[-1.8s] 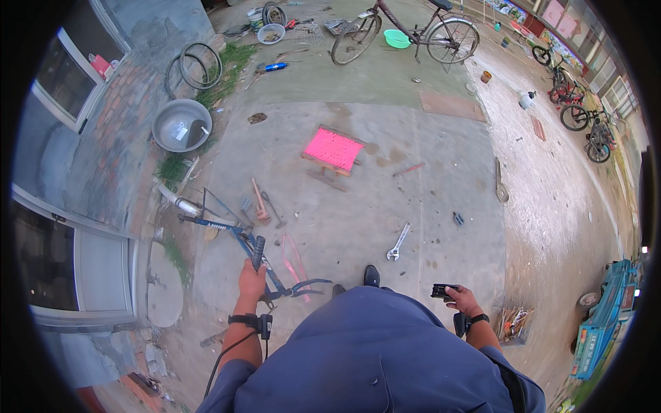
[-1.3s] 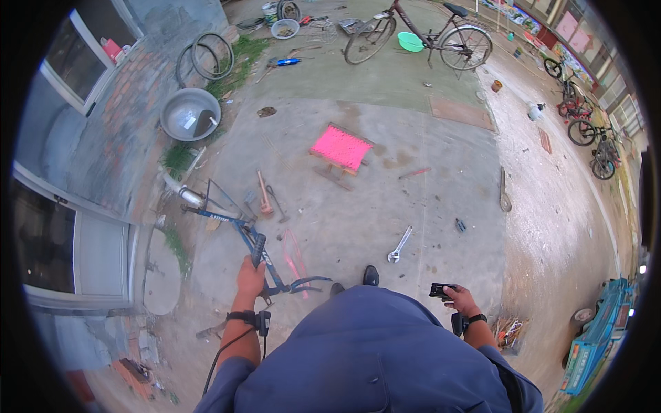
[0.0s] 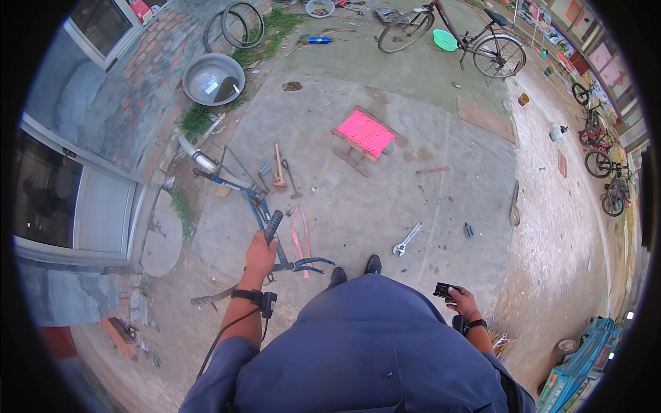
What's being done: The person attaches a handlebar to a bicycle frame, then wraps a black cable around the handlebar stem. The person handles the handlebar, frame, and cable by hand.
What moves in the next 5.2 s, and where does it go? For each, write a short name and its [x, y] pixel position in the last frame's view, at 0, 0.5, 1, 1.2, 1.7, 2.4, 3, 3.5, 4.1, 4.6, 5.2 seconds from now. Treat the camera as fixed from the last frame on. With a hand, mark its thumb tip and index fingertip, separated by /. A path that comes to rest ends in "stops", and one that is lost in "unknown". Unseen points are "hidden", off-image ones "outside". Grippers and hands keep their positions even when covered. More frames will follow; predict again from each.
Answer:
blue bicycle frame with handlebar: [259, 212] [261, 211] [261, 214] [261, 215] [265, 221] [266, 222] [266, 223] [266, 223] [267, 220] [262, 229] [265, 237]
small black plastic bracket: [446, 291] [445, 293] [442, 293] [442, 293] [441, 290] [440, 291] [438, 294] [433, 309] [437, 303] [427, 295] [397, 298]
left hand: [274, 240]/[264, 235] [275, 238]/[264, 232] [271, 240]/[261, 233] [269, 240]/[261, 233] [267, 240]/[259, 234] [266, 238]/[257, 233] [264, 236]/[256, 235] [264, 229]/[256, 231] [260, 235]/[248, 238] [234, 265]/[226, 270] [218, 303]/[219, 312]
right hand: [449, 289]/[449, 289] [449, 291]/[448, 291] [447, 290]/[446, 291] [447, 291]/[445, 291] [445, 288]/[444, 289] [442, 290]/[442, 290] [441, 293]/[440, 293] [436, 306]/[436, 306] [440, 300]/[439, 299] [430, 293]/[430, 293] [397, 295]/[401, 294]

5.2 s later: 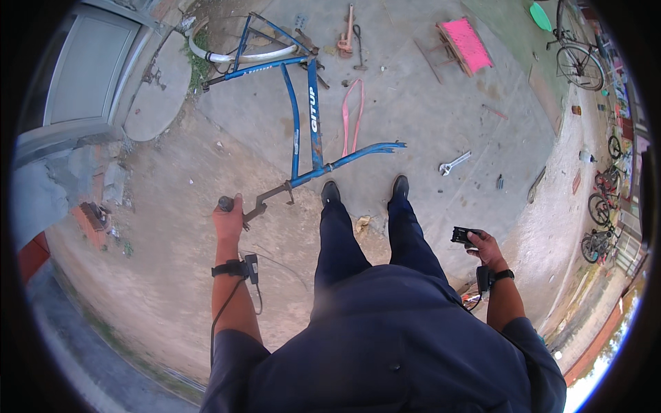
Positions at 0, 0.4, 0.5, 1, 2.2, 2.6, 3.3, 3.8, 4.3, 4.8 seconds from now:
blue bicycle frame with handlebar: [309, 107] [309, 111] [310, 112] [312, 113] [299, 72] [299, 72] hidden hidden hidden hidden
small black plastic bracket: [465, 236] [461, 224] [461, 221] [458, 226] [493, 260] [510, 236] [604, 180] [610, 136] [605, 138] [609, 130]
maroon bicycle: [571, 46] [571, 46] [571, 46] [571, 46] [571, 46] [571, 46] [571, 46] [571, 46] [571, 46] [574, 30]
left hand: [238, 195]/[238, 208] [245, 213]/[246, 219] [248, 217]/[248, 220] [253, 222]/[249, 223] [424, 124]/[408, 102] [458, 91]/[445, 74] [510, 47]/[497, 35] [537, 44]/[525, 34] [553, 26]/[545, 19] [580, 17]/[571, 12]
right hand: [469, 234]/[468, 233] [465, 221]/[465, 220] [465, 218]/[465, 218] [463, 224]/[462, 223] [500, 260]/[492, 260] [516, 238]/[509, 238] [604, 183]/[600, 177] [611, 135]/[607, 134] [606, 138]/[603, 136] [612, 131]/[606, 124]

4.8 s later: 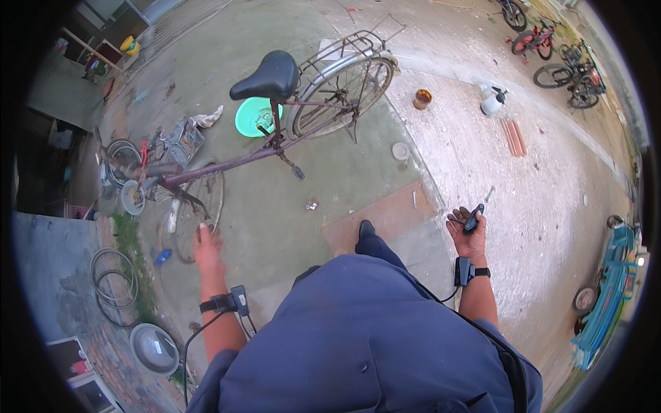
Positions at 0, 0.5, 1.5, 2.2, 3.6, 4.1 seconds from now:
small black plastic bracket: [473, 218] [462, 158] [487, 168] [491, 176] [505, 61] [456, 42]
left hand: [203, 225]/[205, 225] [252, 201]/[250, 208] [319, 159]/[306, 165] [330, 145]/[319, 151] [507, 59]/[498, 62] [464, 43]/[455, 46]
right hand: [479, 213]/[461, 209] [463, 152]/[450, 152] [483, 164]/[480, 166] [486, 170]/[484, 175] [512, 56]/[501, 61] [503, 8]/[499, 6]

